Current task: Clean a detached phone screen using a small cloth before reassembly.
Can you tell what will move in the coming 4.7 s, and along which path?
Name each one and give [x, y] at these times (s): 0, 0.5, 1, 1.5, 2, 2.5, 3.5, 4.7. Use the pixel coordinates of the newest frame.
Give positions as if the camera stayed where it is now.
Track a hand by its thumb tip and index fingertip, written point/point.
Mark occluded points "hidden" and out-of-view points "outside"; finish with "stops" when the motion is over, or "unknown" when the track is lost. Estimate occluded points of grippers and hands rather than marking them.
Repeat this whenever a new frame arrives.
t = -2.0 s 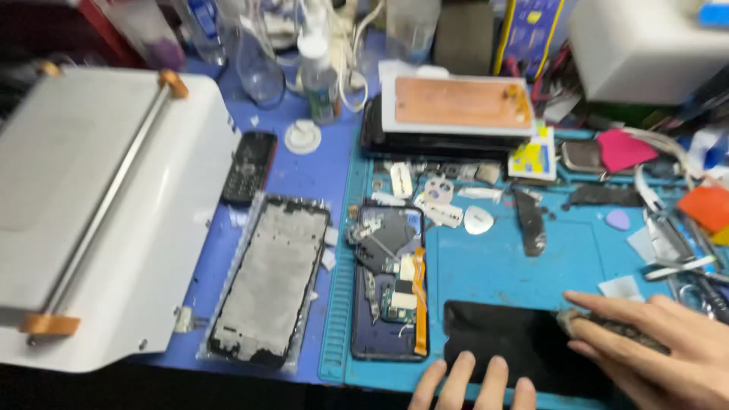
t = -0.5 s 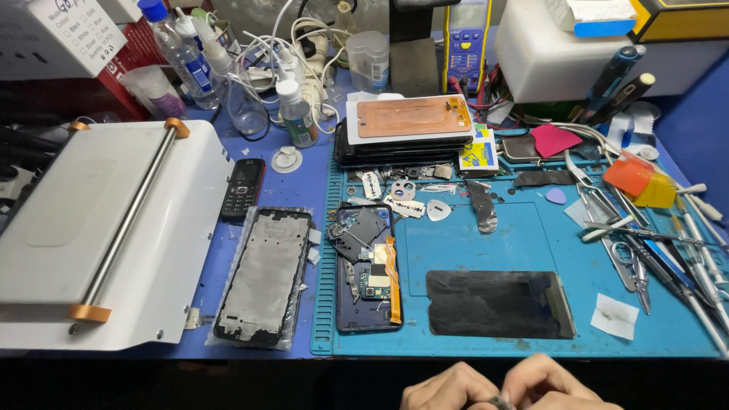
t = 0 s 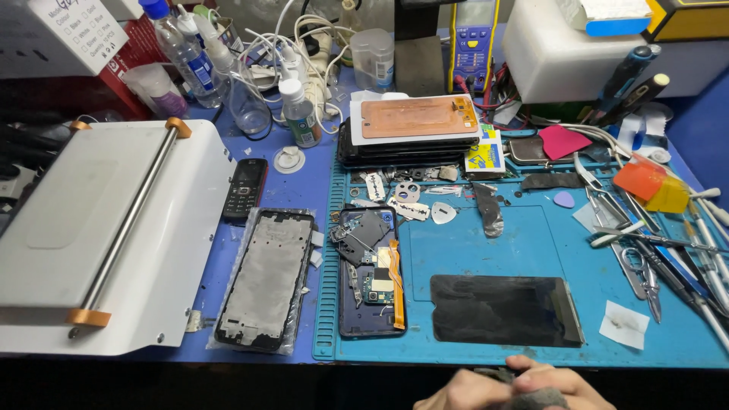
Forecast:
small grey cleaning cloth: [518, 393] [538, 381] [562, 366] [476, 287] [464, 304] [468, 304] [469, 307] [467, 311]

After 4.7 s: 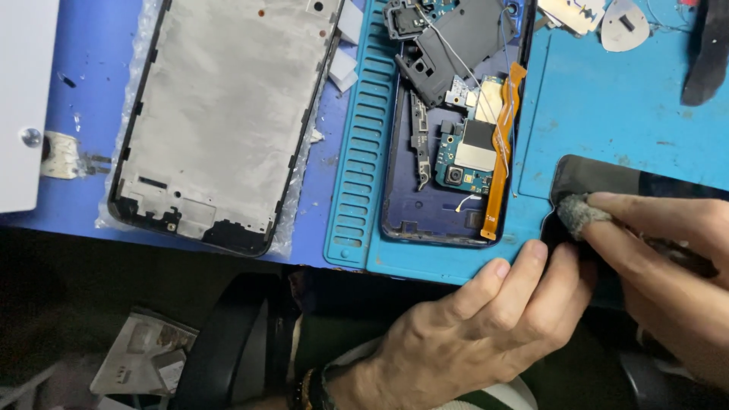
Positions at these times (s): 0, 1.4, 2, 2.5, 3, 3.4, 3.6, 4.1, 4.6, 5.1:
small grey cleaning cloth: [582, 215] [583, 217] [565, 201] [565, 203] [566, 206] [571, 205] [579, 210] [566, 202] [569, 202] [570, 210]
left hand: [562, 287]/[586, 255] [532, 267]/[582, 263] [548, 283]/[582, 263] [552, 280]/[584, 260] [546, 282]/[585, 270] stops
right hand: [603, 256]/[588, 232] [606, 263]/[585, 241] [599, 242]/[568, 217] [603, 239]/[568, 218] [593, 239]/[571, 224] [609, 243]/[582, 224] [616, 248]/[585, 221] [597, 232]/[576, 218] [601, 234]/[573, 219] [592, 237]/[578, 232]

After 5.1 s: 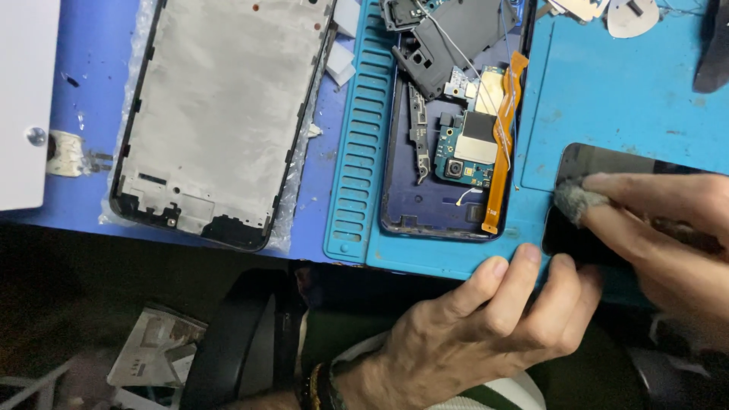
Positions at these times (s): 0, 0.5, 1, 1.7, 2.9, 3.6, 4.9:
small grey cleaning cloth: [578, 200] [584, 204] [586, 202] [583, 199] [575, 185] [565, 179] [578, 192]
right hand: [601, 228]/[586, 223] [624, 229]/[591, 225] [611, 231]/[593, 219] [621, 236]/[588, 215] [602, 215]/[590, 197] [578, 218]/[568, 194] [601, 216]/[583, 211]

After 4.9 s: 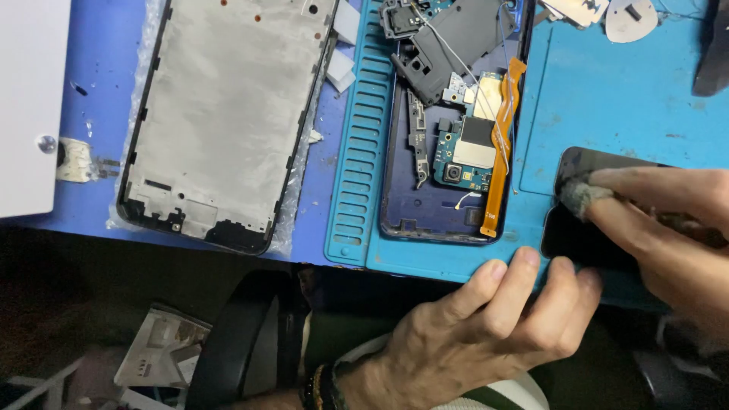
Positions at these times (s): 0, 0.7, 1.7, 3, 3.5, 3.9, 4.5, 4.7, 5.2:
right hand: [606, 222]/[589, 217] [603, 232]/[578, 213] [610, 235]/[583, 223] [606, 252]/[576, 215] [598, 243]/[568, 210] [604, 246]/[587, 213] [602, 229]/[578, 214] [596, 238]/[570, 204] [611, 240]/[584, 218]

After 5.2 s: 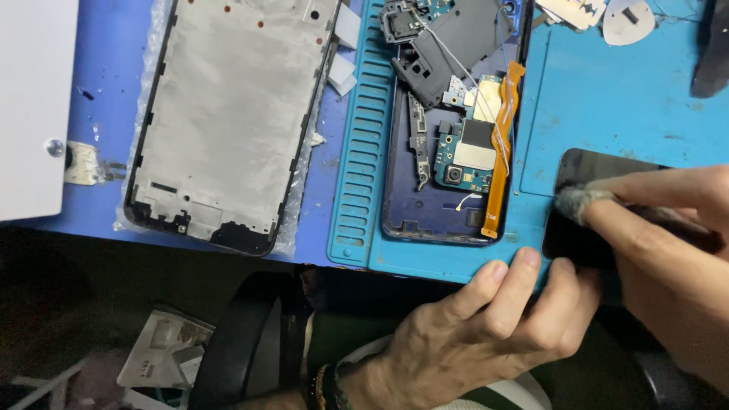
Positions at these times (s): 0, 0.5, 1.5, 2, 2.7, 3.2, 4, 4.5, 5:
small grey cleaning cloth: [579, 203] [581, 205] [576, 192] [578, 174] [584, 177] [575, 171] [575, 191] [574, 196] [580, 188]
left hand: [553, 276]/[591, 265] [557, 278]/[588, 265] [553, 276]/[591, 265] [555, 279]/[585, 269] [551, 288]/[587, 275] [555, 282]/[579, 271] [555, 290]/[576, 275] [561, 291]/[582, 276] [560, 294]/[582, 280]
right hand: [612, 236]/[584, 214] [619, 245]/[587, 217] [614, 234]/[578, 203] [607, 215]/[575, 185] [605, 214]/[586, 189] [588, 197]/[574, 181] [579, 226]/[572, 198] [580, 232]/[571, 207] [594, 217]/[578, 192]

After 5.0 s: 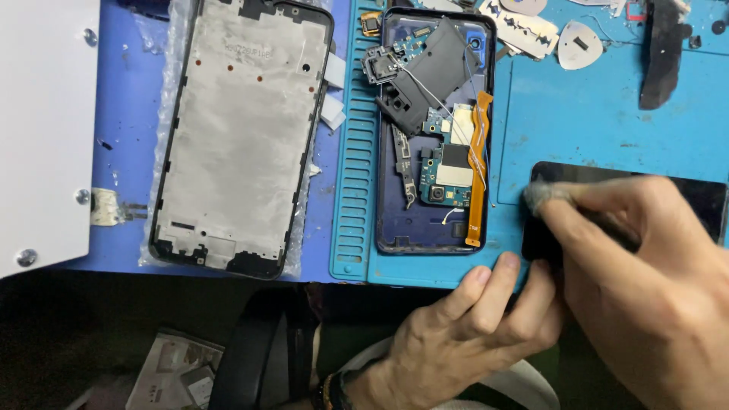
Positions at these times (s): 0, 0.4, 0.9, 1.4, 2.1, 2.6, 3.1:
small grey cleaning cloth: [546, 196] [550, 178] [554, 184] [550, 178] [573, 187] stops
left hand: [537, 290]/[554, 277] [528, 289]/[557, 276] [538, 288]/[561, 276] [543, 285]/[567, 277] stops
right hand: [560, 221]/[544, 200] [580, 210]/[551, 173] [585, 229]/[550, 190] [582, 222]/[546, 189] [597, 220]/[572, 194] [592, 219]/[573, 194] [604, 216]/[577, 197]

